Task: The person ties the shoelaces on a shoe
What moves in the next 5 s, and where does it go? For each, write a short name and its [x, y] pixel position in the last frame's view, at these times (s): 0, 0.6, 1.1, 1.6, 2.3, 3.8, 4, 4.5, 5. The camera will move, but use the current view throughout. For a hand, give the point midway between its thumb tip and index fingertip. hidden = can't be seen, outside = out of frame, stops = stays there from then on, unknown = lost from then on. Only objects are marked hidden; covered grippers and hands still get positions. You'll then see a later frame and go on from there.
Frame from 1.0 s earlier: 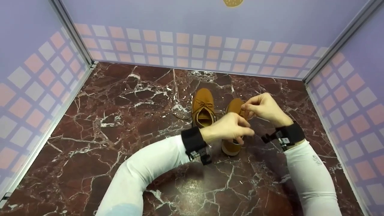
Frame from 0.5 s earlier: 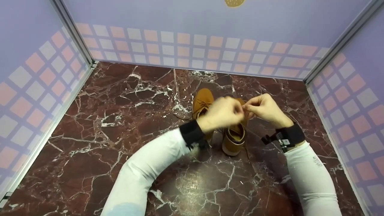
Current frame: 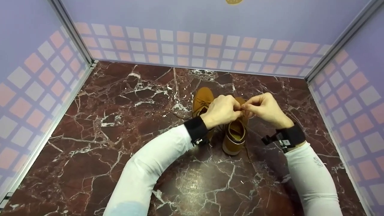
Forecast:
left hand: [239, 111] [238, 111] [240, 111] [239, 110] [238, 111] [222, 109] [219, 111] [229, 114] [235, 138]
right hand: [241, 105] [238, 121] [245, 117] [237, 112] [241, 112] [250, 115] [250, 121] [247, 120] [241, 115]

